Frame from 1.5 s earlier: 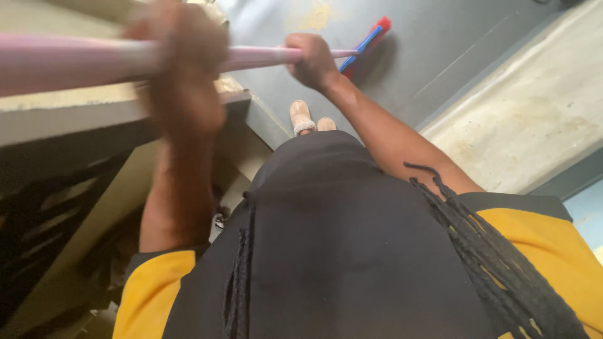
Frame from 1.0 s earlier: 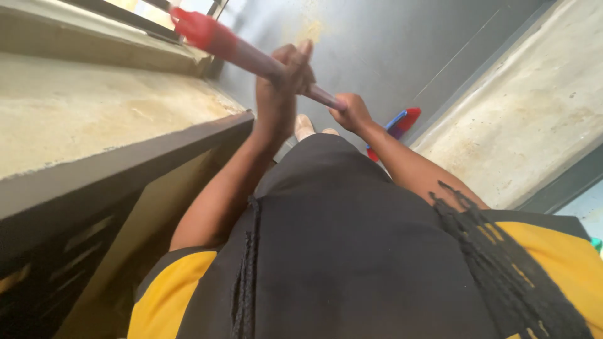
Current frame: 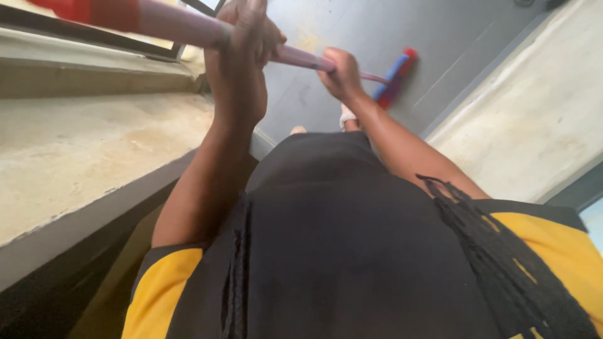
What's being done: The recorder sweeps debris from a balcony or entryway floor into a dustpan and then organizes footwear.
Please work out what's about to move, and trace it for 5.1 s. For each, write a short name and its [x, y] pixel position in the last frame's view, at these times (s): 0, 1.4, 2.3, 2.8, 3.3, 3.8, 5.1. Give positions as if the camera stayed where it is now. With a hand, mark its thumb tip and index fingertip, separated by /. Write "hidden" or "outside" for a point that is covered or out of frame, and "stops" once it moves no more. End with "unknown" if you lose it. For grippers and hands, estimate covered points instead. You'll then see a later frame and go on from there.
pink-handled broom: [311, 61] outside [356, 31] [309, 16] outside outside outside
left hand: [253, 4]/[258, 42] outside outside/[323, 10] outside/[249, 35] outside outside outside
right hand: [318, 66]/[328, 70] outside/[415, 7] [348, 44]/[366, 45] [304, 15]/[329, 22] outside outside outside

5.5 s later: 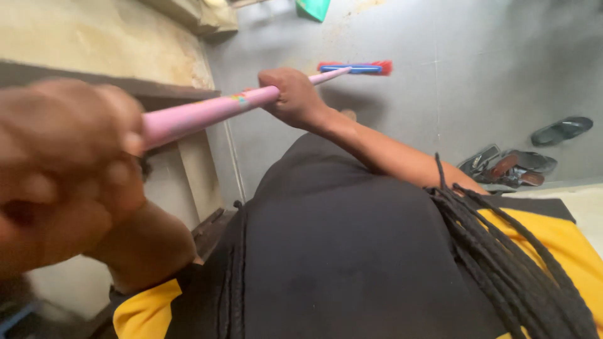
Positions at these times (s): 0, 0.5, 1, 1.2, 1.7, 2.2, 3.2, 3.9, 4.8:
pink-handled broom: [254, 98] [214, 151] [229, 125] [192, 145] [199, 92] [212, 128] [267, 115] [325, 53] [406, 11]
left hand: [67, 152]/[84, 170] [143, 188]/[152, 189] [124, 199]/[137, 203] [7, 281]/[46, 275] [145, 87]/[144, 116] [17, 223]/[61, 219] [190, 205]/[176, 200] [297, 126]/[259, 117] outside
right hand: [250, 96]/[276, 93] [216, 144]/[220, 146] [243, 107]/[259, 107] [204, 127]/[222, 122] [210, 90]/[215, 90] [231, 115]/[244, 113] [280, 94]/[301, 95] [327, 38]/[347, 41] [401, 52]/[406, 64]

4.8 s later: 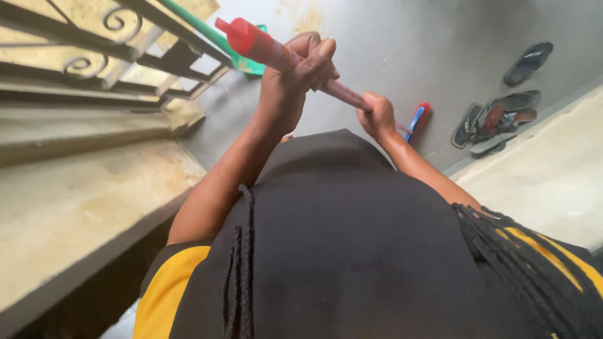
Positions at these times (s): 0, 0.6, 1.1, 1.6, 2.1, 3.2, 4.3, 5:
pink-handled broom: [347, 95] outside [289, 2] outside outside outside outside outside
left hand: [324, 50]/[309, 77] outside outside outside outside outside outside outside
right hand: [356, 103]/[365, 109] [238, 12]/[254, 20] [307, 26]/[319, 31] outside outside outside outside outside

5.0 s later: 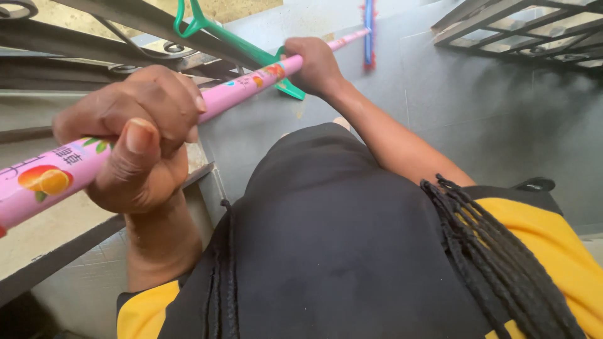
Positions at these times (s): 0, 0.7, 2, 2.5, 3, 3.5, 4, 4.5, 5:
pink-handled broom: [275, 73] [285, 78] [289, 45] [267, 26] [265, 28] [275, 38] [272, 67] [247, 86] [236, 97]
green long-handled dustpan: [262, 58] [262, 58] [262, 58] [256, 68] [260, 65] [256, 80] [248, 113] [220, 131] [193, 123]
wrought-iron gate panel: [113, 47] [113, 47] [113, 47] [65, 46] [82, 34] [113, 56] [156, 69] [154, 72] [161, 64]
left hand: [153, 125]/[158, 148] [213, 155]/[209, 172] [240, 81]/[220, 55] [214, 34]/[204, 17] [210, 25]/[209, 23] [215, 61]/[219, 54] [187, 97]/[193, 91] [149, 107]/[153, 111] [125, 92]/[128, 96]
right hand: [287, 63]/[298, 63] [283, 67]/[300, 64] [275, 57]/[289, 63] [255, 39]/[264, 43] [256, 39]/[266, 46] [265, 52]/[272, 58] [261, 80]/[269, 84] [241, 96]/[252, 100] [229, 106]/[241, 107]

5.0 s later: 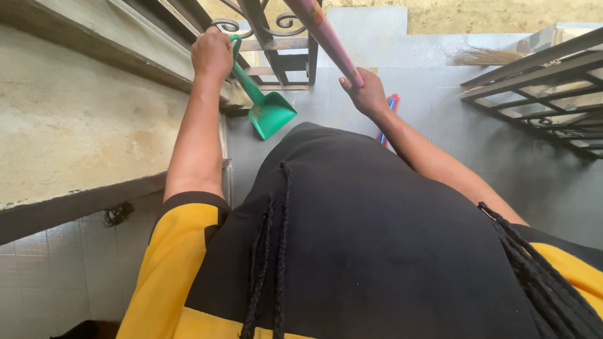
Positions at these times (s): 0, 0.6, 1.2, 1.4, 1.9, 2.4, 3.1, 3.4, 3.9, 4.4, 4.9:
pink-handled broom: [351, 73] [330, 69] [321, 68] [323, 71] [328, 91] [389, 140] [387, 267] [366, 305] [393, 226] [382, 305] [393, 232]
green long-handled dustpan: [261, 101] [261, 100] [258, 98] [270, 117] stops
left hand: [226, 45]/[228, 50] [221, 38]/[222, 40] [217, 47]/[220, 43] [234, 31]/[227, 28] [237, 82]/[301, 36] [387, 236]/[393, 169] outside outside outside outside outside
right hand: [341, 80]/[350, 85] [322, 83]/[329, 83] [315, 83]/[321, 83] [316, 85]/[321, 84] [330, 105]/[329, 96] [358, 138]/[364, 134] [359, 230]/[364, 223] [356, 276]/[356, 267] [376, 196]/[376, 193] [359, 276]/[359, 268] [367, 205]/[370, 197]

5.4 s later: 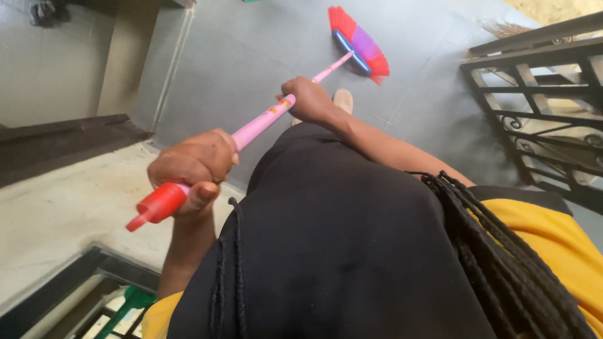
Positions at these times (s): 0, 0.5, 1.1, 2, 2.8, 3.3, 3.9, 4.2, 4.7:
pink-handled broom: [280, 108] [303, 89] [300, 87] [274, 119] [365, 134] [402, 120] [387, 74] [387, 18] outside
left hand: [201, 203]/[199, 197] [215, 194]/[216, 189] [241, 166]/[230, 174] [189, 275]/[187, 247] [356, 236]/[330, 233] [421, 201]/[397, 208] [426, 151]/[392, 149] [413, 87]/[385, 74] outside
right hand: [275, 100]/[292, 101] [294, 82]/[314, 76] [295, 75]/[313, 73] [275, 102]/[294, 98] [338, 114]/[358, 112] [372, 94]/[386, 94] [354, 64]/[370, 63] [355, 21]/[373, 24] outside

